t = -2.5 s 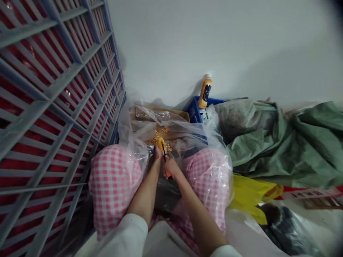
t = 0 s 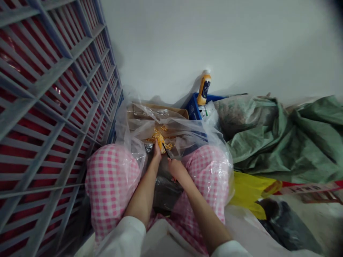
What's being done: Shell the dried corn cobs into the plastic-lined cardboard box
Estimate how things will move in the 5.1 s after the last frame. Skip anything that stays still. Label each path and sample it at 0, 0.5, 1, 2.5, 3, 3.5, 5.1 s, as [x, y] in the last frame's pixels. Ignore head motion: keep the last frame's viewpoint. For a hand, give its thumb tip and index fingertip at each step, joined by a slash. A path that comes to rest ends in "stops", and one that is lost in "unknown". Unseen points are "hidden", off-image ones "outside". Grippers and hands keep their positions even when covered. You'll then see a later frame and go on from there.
orange-handled screwdriver: [170, 160] [168, 157] [170, 159] [169, 159] [167, 158] [168, 166] [166, 170]
right hand: [168, 159]/[168, 166] [169, 150]/[164, 161] [169, 161]/[171, 165] [168, 154]/[162, 160] [163, 152]/[159, 158] [169, 159]/[165, 167] [165, 171]/[162, 180]

